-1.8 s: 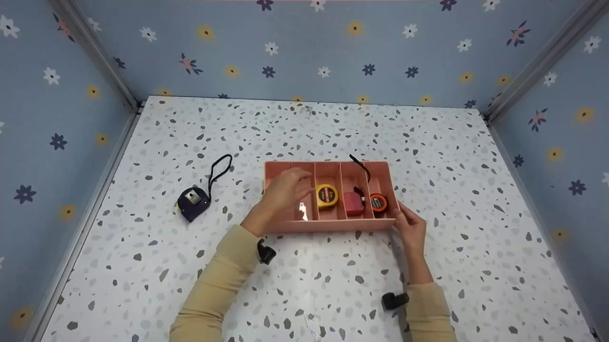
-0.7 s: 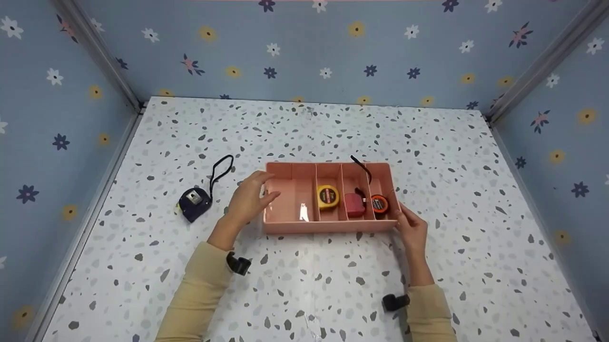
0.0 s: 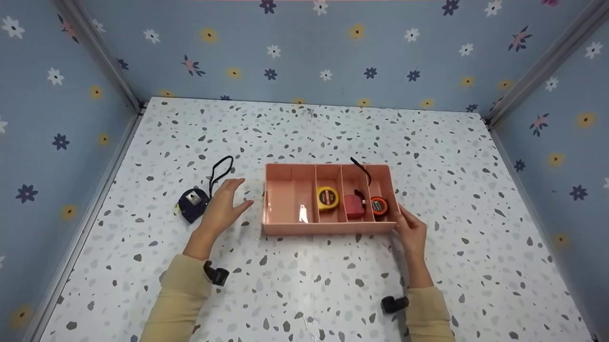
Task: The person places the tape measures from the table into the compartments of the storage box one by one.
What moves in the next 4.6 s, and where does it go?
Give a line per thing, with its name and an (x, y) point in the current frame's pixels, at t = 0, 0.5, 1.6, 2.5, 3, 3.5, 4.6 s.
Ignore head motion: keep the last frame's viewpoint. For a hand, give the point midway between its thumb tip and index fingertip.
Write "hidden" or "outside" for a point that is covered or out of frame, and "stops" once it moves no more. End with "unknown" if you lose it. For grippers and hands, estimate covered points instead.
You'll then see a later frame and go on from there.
dark navy tape measure with black strap: (193, 204) (193, 204) (193, 204) (193, 204) (198, 200) (198, 199) (205, 195)
left hand: (242, 185) (222, 190) (201, 190) (200, 191) (198, 191) (198, 191) (205, 186)

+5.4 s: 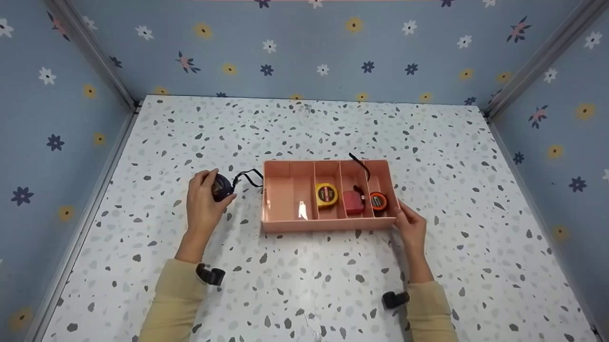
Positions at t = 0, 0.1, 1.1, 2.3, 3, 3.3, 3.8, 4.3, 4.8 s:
dark navy tape measure with black strap: (219, 189) (221, 188) (252, 183) (277, 186) (287, 187) (289, 188) (292, 191) stops
left hand: (220, 177) (222, 177) (254, 171) (280, 176) (288, 178) (292, 178) (293, 182) (294, 185) (295, 189)

